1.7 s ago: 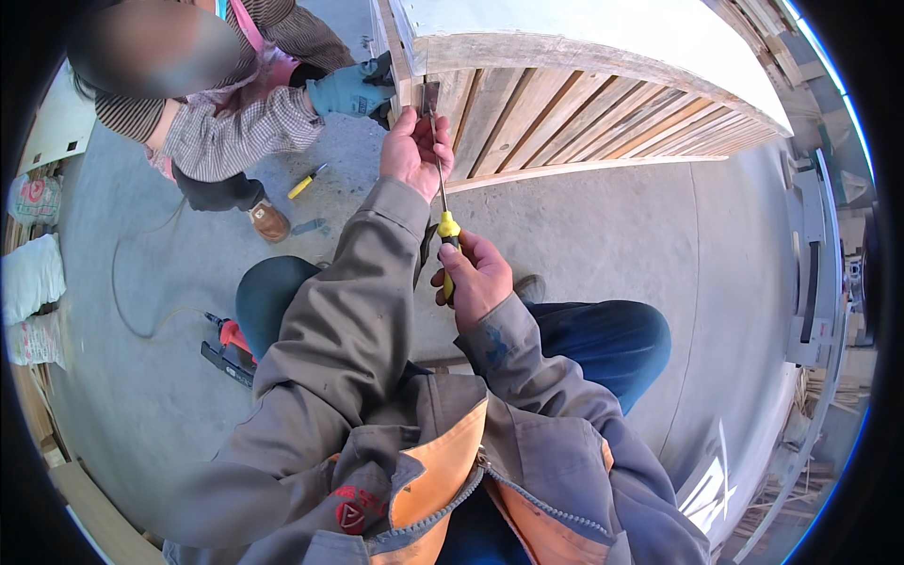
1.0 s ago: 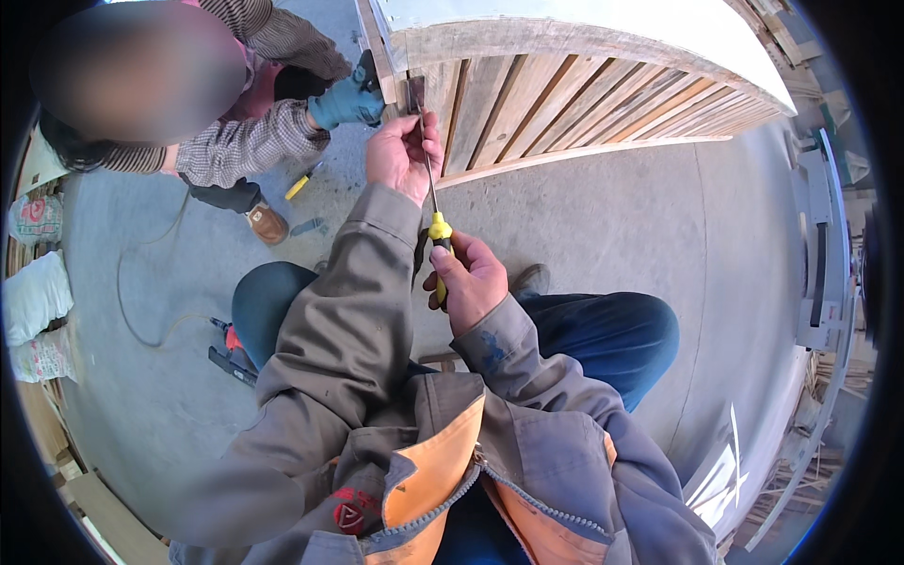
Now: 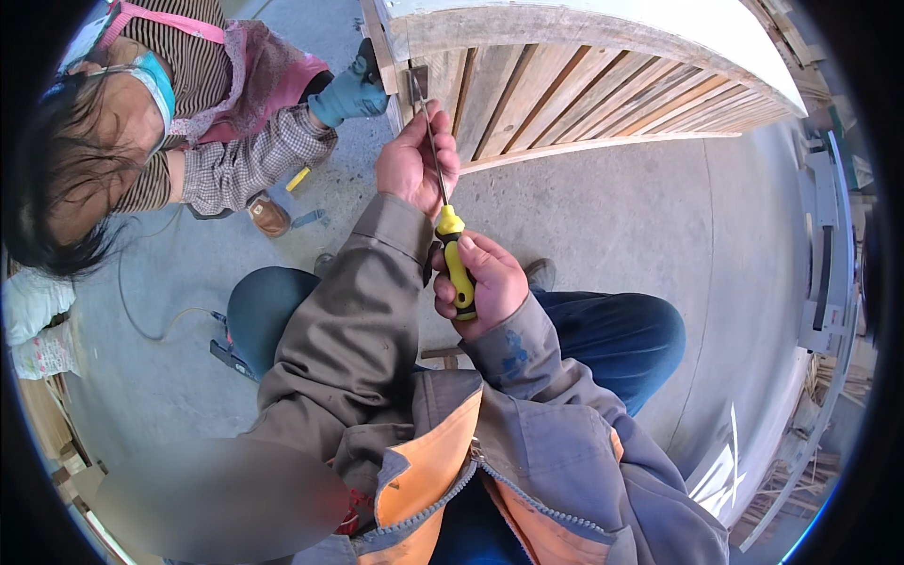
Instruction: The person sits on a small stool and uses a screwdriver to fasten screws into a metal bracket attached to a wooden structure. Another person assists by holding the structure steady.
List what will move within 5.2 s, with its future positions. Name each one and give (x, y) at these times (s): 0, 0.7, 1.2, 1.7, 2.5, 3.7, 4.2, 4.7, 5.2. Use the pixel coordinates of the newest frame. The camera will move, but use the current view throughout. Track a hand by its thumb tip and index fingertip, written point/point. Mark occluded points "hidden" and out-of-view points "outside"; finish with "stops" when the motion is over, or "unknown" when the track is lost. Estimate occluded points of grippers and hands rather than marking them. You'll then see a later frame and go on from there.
left hand: (419, 112)/(431, 108) (421, 109)/(430, 105) (426, 109)/(426, 111) (426, 109)/(423, 109) (427, 115)/(441, 112) (399, 123)/(405, 103) (401, 140)/(412, 97) (401, 128)/(408, 92) (407, 135)/(411, 94)
right hand: (466, 237)/(445, 236) (458, 256)/(455, 217) (460, 260)/(473, 215) (466, 258)/(473, 220) (469, 256)/(470, 223) (453, 273)/(466, 221) (443, 272)/(462, 221) (469, 257)/(461, 240) (460, 249)/(463, 215)

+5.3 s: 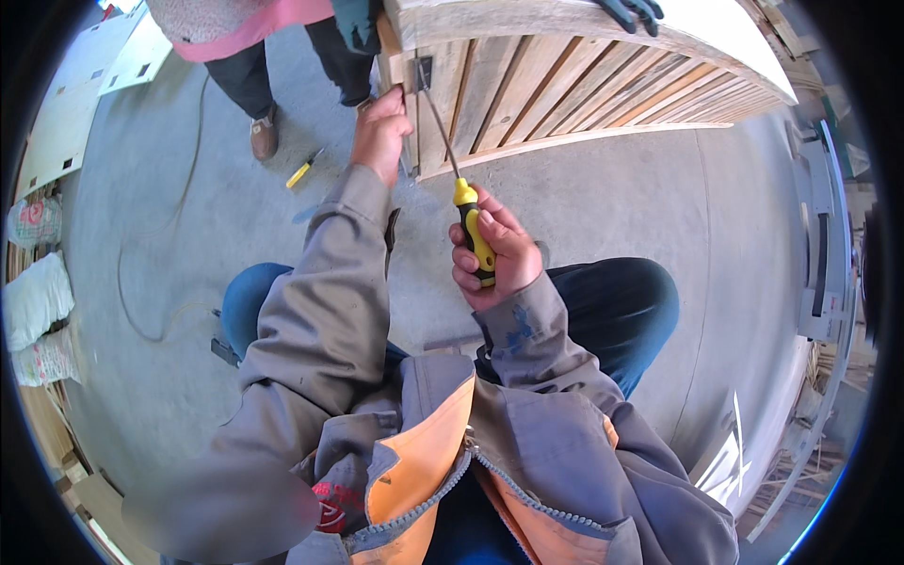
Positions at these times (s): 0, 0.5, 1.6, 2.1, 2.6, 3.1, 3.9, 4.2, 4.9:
left hand: (412, 121)/(416, 81) (409, 121)/(416, 86) (410, 123)/(418, 82) (412, 126)/(415, 81) (416, 129)/(422, 82) (411, 119)/(419, 84) (418, 111)/(420, 96) (438, 115)/(428, 94) (441, 111)/(432, 92)
right hand: (482, 217)/(471, 190) (460, 233)/(470, 192) (474, 226)/(477, 196) (483, 218)/(468, 197) (479, 225)/(477, 192) (455, 228)/(470, 188) (464, 223)/(474, 191) (459, 225)/(465, 188) (457, 214)/(461, 189)

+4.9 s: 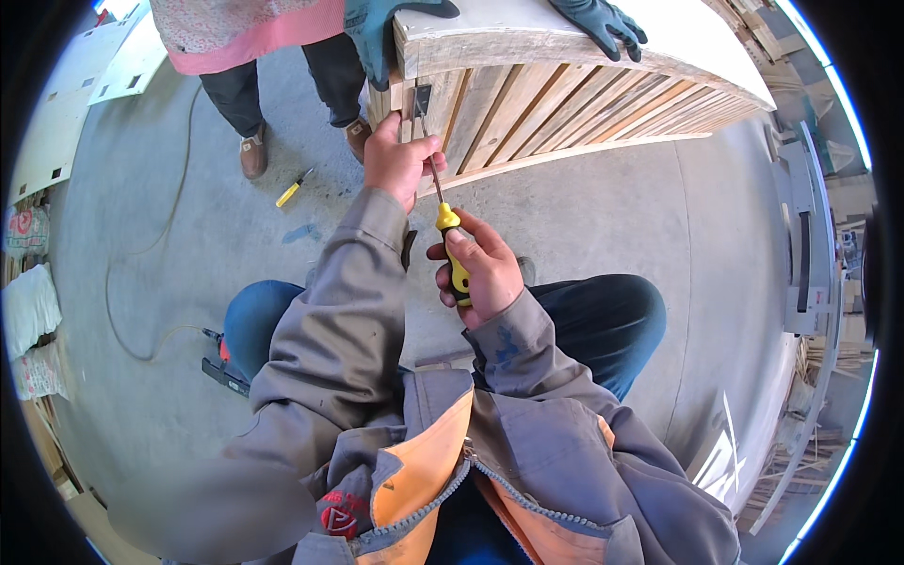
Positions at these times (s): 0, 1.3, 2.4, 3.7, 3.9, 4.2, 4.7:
left hand: (435, 139)/(425, 119) (436, 135)/(411, 111) (436, 133)/(414, 115) (435, 130)/(410, 109) (433, 136)/(413, 111) (433, 140)/(405, 116) (436, 135)/(402, 113)
right hand: (453, 238)/(454, 214) (448, 267)/(460, 214) (443, 267)/(455, 214) (441, 269)/(461, 212) (444, 268)/(453, 218) (441, 264)/(453, 212) (451, 259)/(457, 215)

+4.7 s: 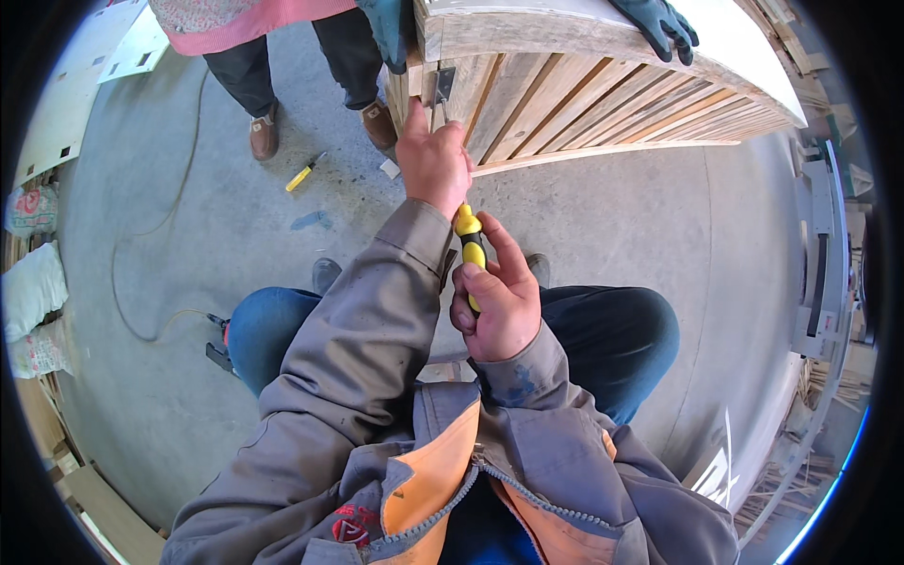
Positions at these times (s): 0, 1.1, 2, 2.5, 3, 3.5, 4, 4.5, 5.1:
yellow and black screwdriver: (466, 220) (472, 219) (468, 221) (483, 225) (610, 274) (532, 277) (538, 277) (547, 283) (535, 270)
left hand: (460, 126)/(422, 98) (459, 132)/(433, 97) (458, 133)/(429, 98) (460, 114)/(454, 107) (366, 174)/(366, 172) (332, 209)/(331, 208) (316, 122)/(315, 113) (256, 134)/(258, 127) (269, 108)/(274, 107)
right hand: (469, 271)/(480, 219) (476, 279)/(470, 221) (469, 277)/(479, 223) (481, 284)/(501, 222) (569, 298)/(585, 260) (502, 306)/(507, 292) (510, 302)/(513, 288) (519, 305)/(523, 292) (513, 291)/(518, 278)

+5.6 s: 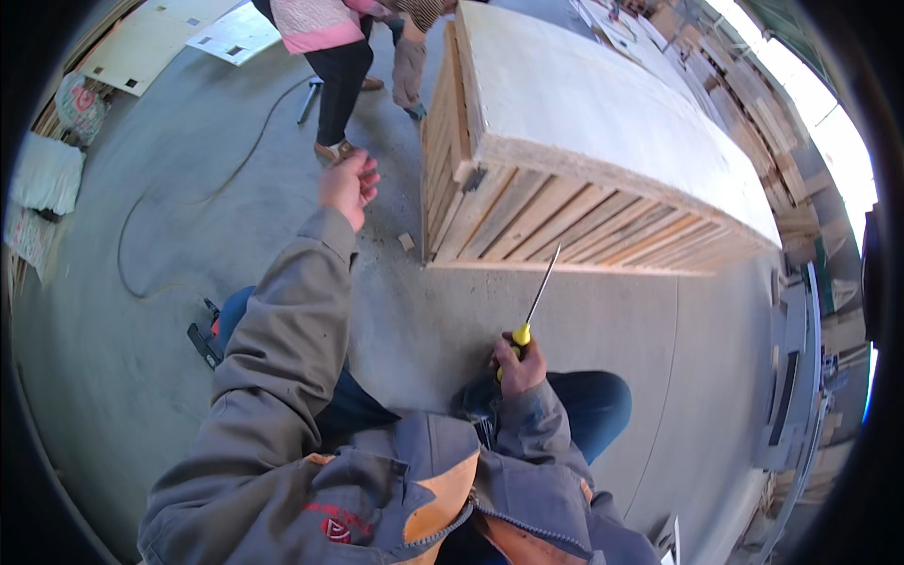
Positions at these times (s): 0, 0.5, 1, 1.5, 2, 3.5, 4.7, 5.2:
yellow and black screwdriver: (523, 333) (515, 333) (511, 333) (509, 333) (507, 335) (501, 331) stops
left hand: (363, 153)/(367, 155) (362, 160)/(367, 161) (367, 156)/(369, 155) (380, 162)/(376, 156) (379, 154)/(381, 152) (376, 156)/(381, 157) (364, 148)/(372, 149) (370, 132)/(374, 125)
right hand: (501, 346)/(505, 341) (495, 338)/(496, 336) (490, 341)/(493, 337) (487, 343)/(491, 338) stops

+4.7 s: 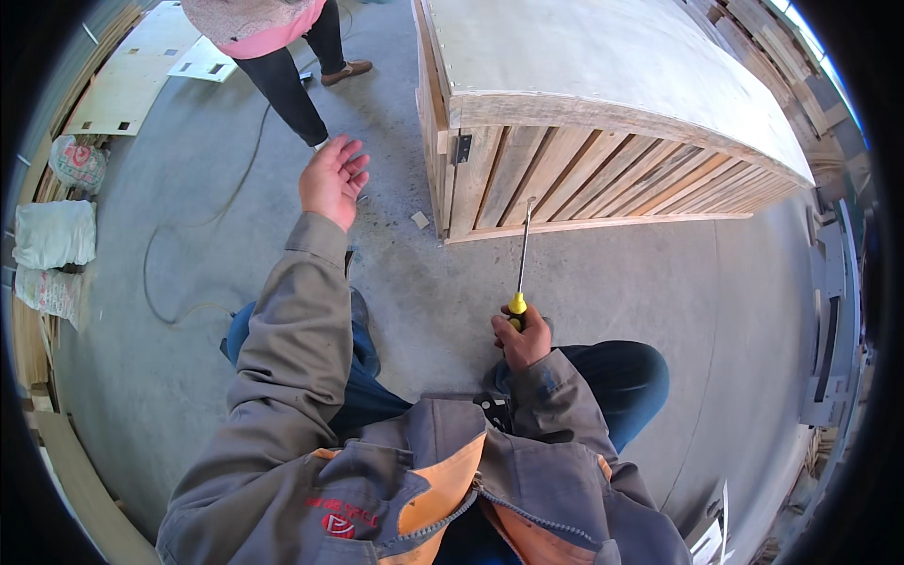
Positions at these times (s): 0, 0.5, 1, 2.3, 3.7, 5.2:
yellow and black screwdriver: (518, 304) (521, 304) (537, 301) (556, 307) (487, 321) (479, 272)
small dark screw: hidden hidden hidden hidden (448, 209) (464, 153)
left hand: (336, 140)/(348, 137) (334, 123)/(341, 114) (462, 96)/(463, 80) (428, 77)/(433, 74) (442, 208)/(451, 208) (463, 158)/(472, 161)
right hand: (495, 318)/(502, 312) (500, 319)/(507, 313) (510, 314)/(516, 305) (528, 322)/(533, 311) (476, 339)/(482, 335) (471, 321)/(494, 267)

